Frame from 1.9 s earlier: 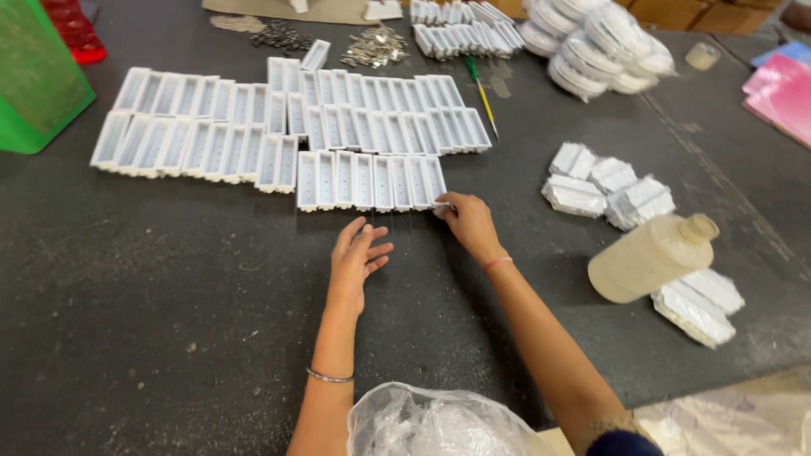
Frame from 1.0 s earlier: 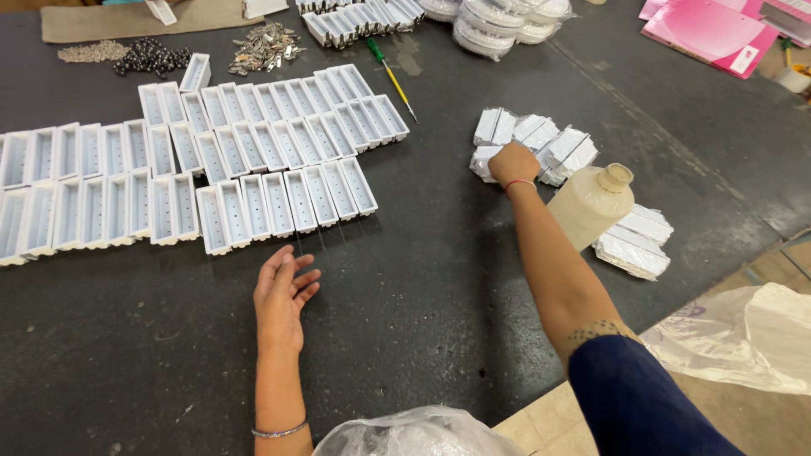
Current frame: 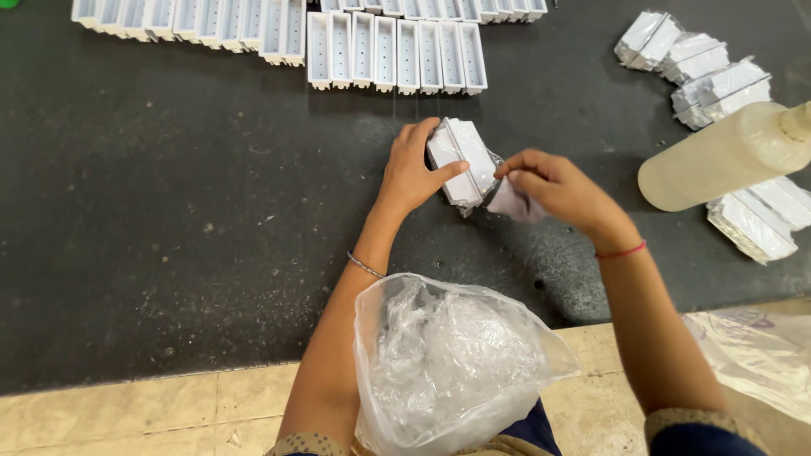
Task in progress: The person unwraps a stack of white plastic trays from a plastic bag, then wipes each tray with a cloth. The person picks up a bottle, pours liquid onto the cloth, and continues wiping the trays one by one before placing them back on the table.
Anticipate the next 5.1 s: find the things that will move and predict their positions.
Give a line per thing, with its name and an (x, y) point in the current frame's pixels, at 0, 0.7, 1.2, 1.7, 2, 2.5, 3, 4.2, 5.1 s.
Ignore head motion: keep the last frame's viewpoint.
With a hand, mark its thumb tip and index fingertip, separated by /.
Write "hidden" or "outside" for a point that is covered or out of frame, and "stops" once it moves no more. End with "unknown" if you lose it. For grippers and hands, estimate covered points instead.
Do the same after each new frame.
pale pink cloth: (513, 200) (502, 237) (484, 262) (467, 273) (481, 264) stops
white plastic tray: (473, 156) (482, 163) (477, 161) (480, 158) (480, 159) (487, 158) (497, 148) (491, 131) (491, 119)
white plastic tray: (451, 167) (462, 169) (453, 163) (456, 162) (455, 166) (463, 164) (472, 154) (478, 134) (436, 145)
small clear plastic wrapper: (463, 163) (478, 169) (471, 166) (473, 165) (468, 164) (474, 162) (481, 154) (482, 134) (484, 124)
left hand: (464, 167)/(434, 120) (478, 188)/(448, 107) (465, 172)/(437, 104) (470, 165)/(436, 110) (443, 144)/(431, 125) (462, 147)/(443, 130) (479, 135)/(467, 129) (480, 139)/(490, 112) (484, 131)/(483, 123)
right hand: (516, 177)/(502, 177) (506, 216)/(501, 215) (493, 228)/(497, 220) (480, 289)/(463, 264) (513, 178)/(505, 167) (479, 138)/(488, 130) (497, 123)/(497, 108) (499, 133)/(504, 124) (490, 137)/(498, 131)

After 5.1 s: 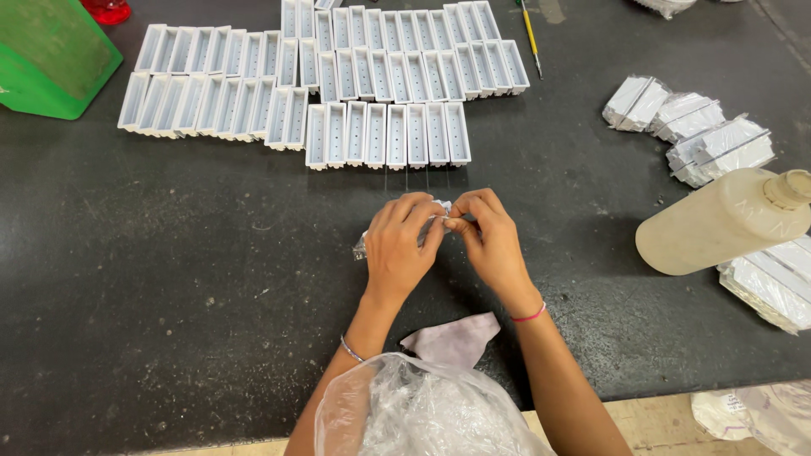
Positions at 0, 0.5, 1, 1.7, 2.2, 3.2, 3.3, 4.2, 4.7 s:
white plastic tray: (444, 208) (447, 214) (451, 221) (456, 243) (458, 258) (449, 257) (455, 254) (449, 232) (438, 248)
white plastic tray: (390, 234) (367, 241) (369, 242) hidden hidden (427, 241) (432, 240) (430, 233) (416, 229)
small clear plastic wrapper: (438, 212) (363, 247) (441, 238) (447, 263) (452, 268) (442, 258) (446, 261) (440, 237) (430, 239)
left hand: (439, 218)/(436, 211) (438, 218)/(437, 204) (436, 218)/(439, 203) (450, 218)/(445, 214) (456, 224)/(451, 224) (451, 228)/(438, 216) (461, 250)/(440, 208) (461, 256)/(427, 216) (434, 223)/(429, 211)
right hand: (449, 220)/(456, 215) (440, 224)/(448, 221) (434, 227)/(454, 228) (460, 210)/(463, 190) (469, 220)/(463, 217) (461, 215)/(457, 210) (467, 211)/(464, 206) (458, 237)/(456, 211) (464, 228)/(451, 207)

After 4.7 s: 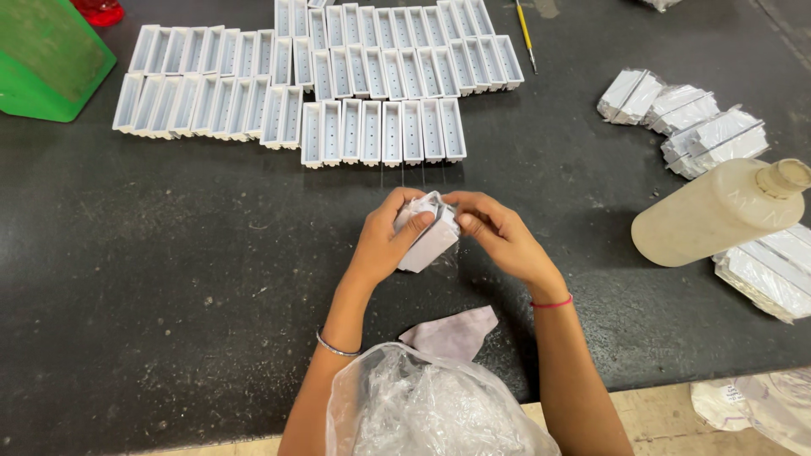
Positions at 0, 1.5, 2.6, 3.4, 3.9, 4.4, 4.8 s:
white plastic tray: (435, 241) (445, 239) (448, 223) (561, 175) (541, 176) stops
white plastic tray: (413, 222) (432, 229) (422, 220) (408, 215) (398, 218) (421, 225) (438, 228)
small clear plastic wrapper: (427, 232) (443, 239) (430, 226) (435, 212) (423, 211) (436, 230) (448, 234)
left hand: (431, 215)/(426, 204) (445, 241)/(449, 211) (450, 244)/(432, 177) (429, 230)/(415, 179) (407, 230)/(389, 181) (431, 235)/(429, 198) (443, 239)/(436, 199)
right hand: (460, 219)/(448, 199) (458, 203)/(453, 215) (438, 238)/(444, 205) (605, 170)/(608, 160) (538, 194)/(557, 185) (437, 222)/(439, 197) (445, 231)/(452, 206)

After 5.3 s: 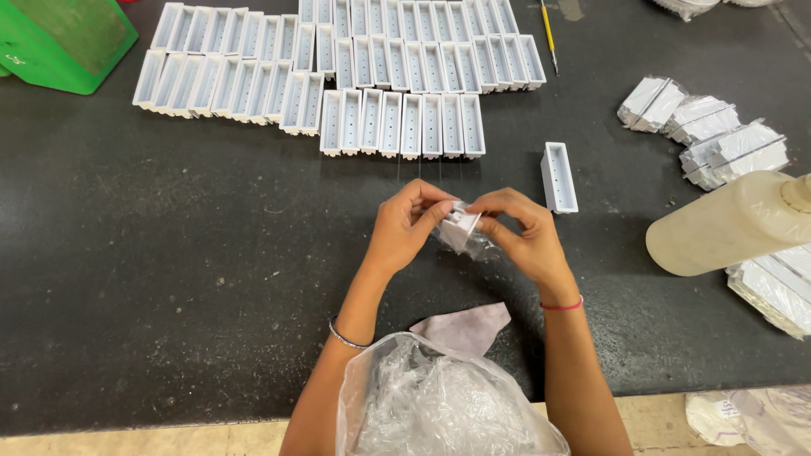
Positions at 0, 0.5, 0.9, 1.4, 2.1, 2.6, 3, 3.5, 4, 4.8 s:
white plastic tray: (459, 228) (543, 197) (511, 215) (515, 208) stops
small clear plastic wrapper: (468, 234) (427, 227) (425, 222) (433, 209) (383, 346) hidden hidden hidden hidden hidden
large clear bag of wrappers: (444, 400) (444, 400) (444, 400) (444, 400) (444, 400) outside outside outside outside outside
left hand: (447, 206)/(445, 203) (399, 210)/(415, 204) (397, 199)/(410, 189) (426, 203)/(432, 186) (409, 216)/(412, 235) (379, 420)/(399, 376) outside/(442, 429) outside/(391, 403) outside/(404, 403) outside/(425, 404)
right hand: (480, 225)/(475, 212) (587, 172)/(592, 168) (529, 188)/(540, 172) (433, 233)/(427, 197) (416, 363)/(389, 352) outside/(408, 446) outside outside outside outside

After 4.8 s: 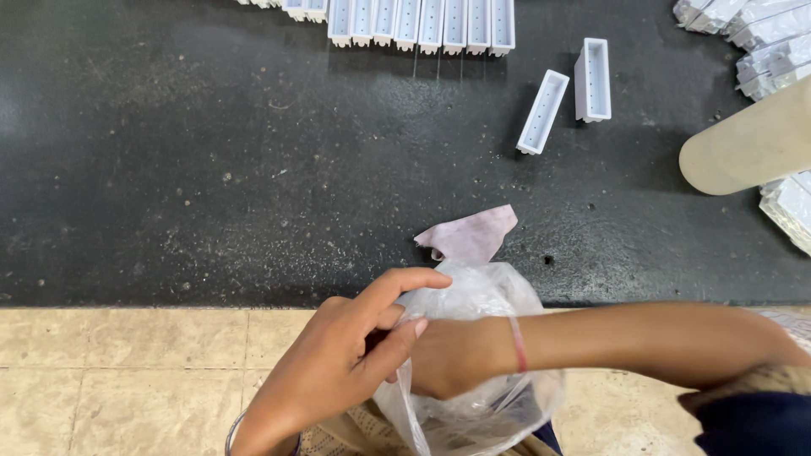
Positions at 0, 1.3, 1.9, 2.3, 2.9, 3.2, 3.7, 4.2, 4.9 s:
pale pink cloth: (469, 236) (451, 242) (500, 237) (559, 158) (519, 159) (520, 158) (577, 167) (572, 169) outside
white plastic tray: (542, 113) (542, 113) (542, 113) (542, 113) (542, 113) (542, 113) (542, 113) (517, 111) (461, 116)
large clear bag of wrappers: (469, 361) (458, 305) stops
left hand: (416, 324)/(437, 276) (481, 126)/(483, 126) (528, 108)/(518, 96) (567, 163)/(570, 139) (525, 130)/(534, 127) (521, 127)/(519, 128) (540, 146)/(511, 111) (498, 117)/(484, 104) (440, 85)/(446, 87)
right hand: (407, 385)/(389, 378) (484, 252)/(453, 236) (525, 232)/(516, 216) (592, 146)/(594, 138) (554, 143)/(545, 137) (565, 135)/(549, 140) (611, 148)/(603, 145) (593, 158)/(591, 141) outside

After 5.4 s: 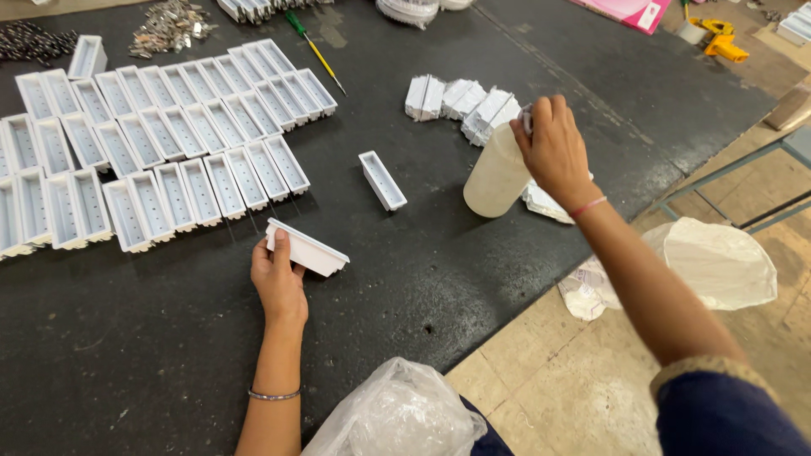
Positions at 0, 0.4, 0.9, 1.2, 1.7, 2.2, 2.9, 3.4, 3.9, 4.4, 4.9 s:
pale pink cloth: (526, 120) (523, 120) (548, 124) (563, 127) (589, 131) (474, 164) (312, 210) (292, 235) (289, 217) (290, 219) (294, 292)
white plastic tray: (308, 248) (307, 250) (306, 249) (306, 251) (288, 252) stops
translucent plastic bottle: (499, 170) (501, 169) (561, 118) (560, 126) (504, 113) (474, 147) (476, 136) stops
left hand: (276, 234)/(281, 232) (278, 235)/(282, 232) (275, 234)/(279, 230) (274, 231)/(278, 227) (252, 234)/(270, 229) (248, 233)/(278, 225) (255, 222)/(275, 217) (264, 223)/(282, 218) (264, 225)/(285, 220) (265, 224)/(285, 219) (258, 224)/(282, 225)
right hand: (512, 123)/(533, 115) (510, 121)/(528, 115) (611, 106)/(597, 119) (565, 143)/(570, 158) (578, 103)/(575, 112) (485, 74)/(495, 80) (311, 202)/(306, 193) (302, 236)/(286, 221) (301, 236)/(285, 221) (303, 236)/(285, 220) (312, 301)/(295, 288)

